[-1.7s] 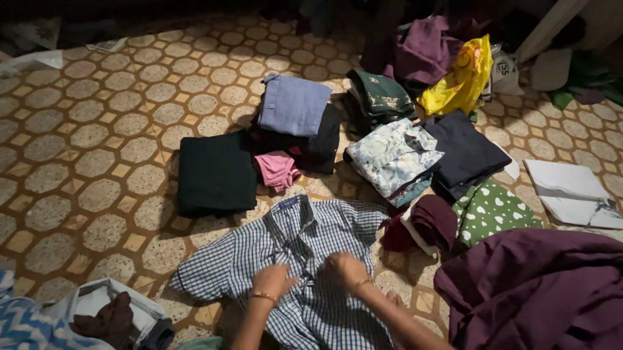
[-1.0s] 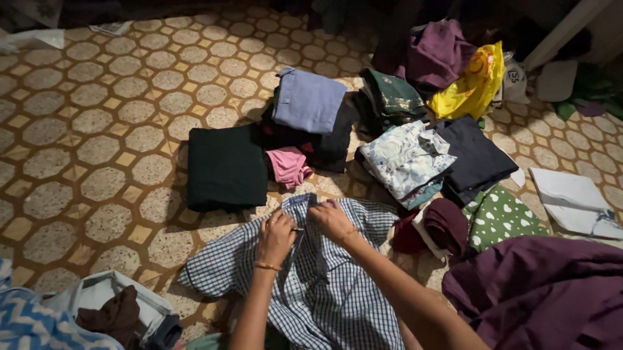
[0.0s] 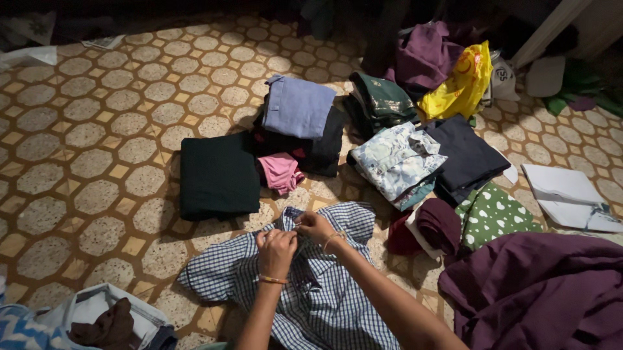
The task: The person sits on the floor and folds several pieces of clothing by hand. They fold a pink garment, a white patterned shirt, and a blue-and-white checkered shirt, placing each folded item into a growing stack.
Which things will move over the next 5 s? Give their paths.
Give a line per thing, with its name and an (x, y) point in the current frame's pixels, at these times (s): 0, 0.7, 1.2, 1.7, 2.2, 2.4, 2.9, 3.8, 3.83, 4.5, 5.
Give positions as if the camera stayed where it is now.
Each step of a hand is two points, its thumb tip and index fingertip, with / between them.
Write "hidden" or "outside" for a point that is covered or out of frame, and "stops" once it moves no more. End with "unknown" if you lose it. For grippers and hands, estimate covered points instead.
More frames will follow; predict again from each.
right hand: (297, 229)/(297, 223) (299, 241)/(298, 233) (299, 239)/(300, 235) (303, 235)/(300, 232) (302, 234)/(303, 230) (302, 235)/(305, 229) (301, 238)/(302, 233) (304, 245)/(300, 234) (303, 244)/(300, 235) (302, 240)/(304, 233) (296, 247)/(296, 241)

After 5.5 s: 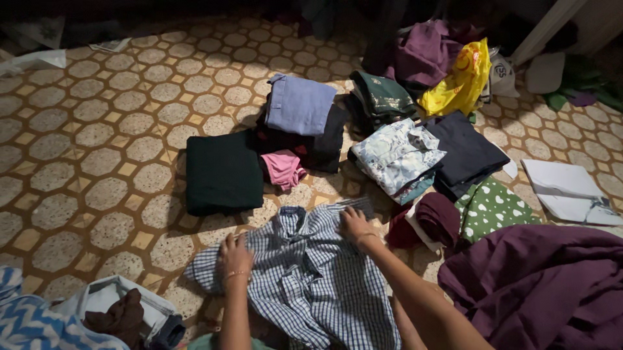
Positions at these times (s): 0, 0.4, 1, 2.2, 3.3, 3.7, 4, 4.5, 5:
blue-and-white checkered shirt: (310, 290) (312, 291) (314, 288) outside (310, 286) (311, 286) (314, 270) stops
left hand: (253, 250)/(242, 233) (232, 255)/(217, 256) (252, 235)/(249, 235) (211, 205)/(194, 203) (297, 265)/(275, 244) (297, 252)/(274, 230) (310, 279)/(299, 273) (309, 281)/(297, 280) (302, 279)/(297, 282)
right hand: (337, 230)/(342, 209) (356, 239)/(364, 228) (356, 217)/(355, 210) (571, 148)/(593, 149) (322, 266)/(329, 238) (328, 245)/(331, 230) (322, 277)/(326, 275) stops

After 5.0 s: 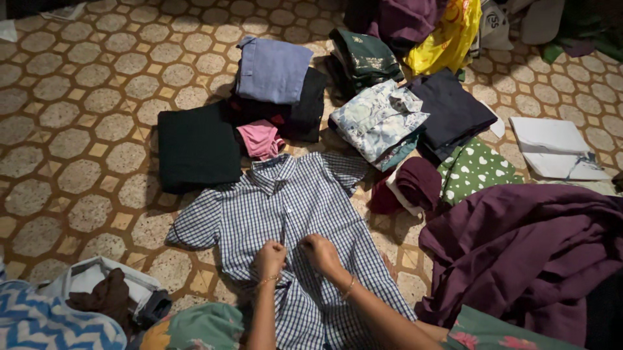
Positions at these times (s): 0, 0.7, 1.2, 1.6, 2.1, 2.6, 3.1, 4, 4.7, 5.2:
blue-and-white checkered shirt: (295, 242) (293, 241) (293, 240) (292, 239) (291, 239) (291, 239) (290, 238) (292, 215) (297, 215) (303, 222)
left hand: (286, 249)/(282, 252) (290, 245)/(289, 246) (292, 245)/(289, 248) (290, 245)/(290, 244) (290, 245)/(289, 245) (291, 245)/(291, 244) (285, 238)/(281, 235) (261, 183)/(244, 182) (273, 251)/(258, 241) (258, 285)/(246, 281)
right hand: (304, 247)/(303, 244) (296, 251)/(298, 248) (297, 249)/(299, 246) (296, 249)/(297, 247) (291, 253)/(297, 249) (297, 248)/(298, 246) (295, 246)/(296, 254) (304, 178)/(309, 161) (352, 203)/(355, 192) (365, 228)/(372, 210)

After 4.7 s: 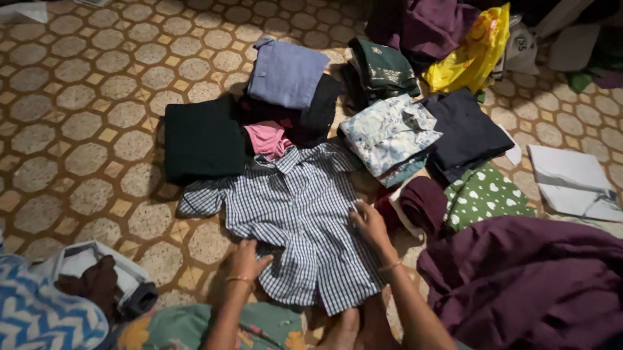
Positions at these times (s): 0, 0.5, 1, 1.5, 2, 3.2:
blue-and-white checkered shirt: (297, 222) (301, 231) (293, 238) (294, 233) stops
left hand: (269, 256)/(255, 244) (249, 291)/(238, 284) (292, 275)/(289, 274) (294, 276)/(283, 272) (305, 274)/(300, 273) (304, 273)/(300, 273)
right hand: (353, 215)/(358, 205) (365, 242)/(374, 224) (333, 254)/(338, 248) (316, 271)/(321, 268) (311, 274)/(314, 269) (310, 276)/(315, 270)

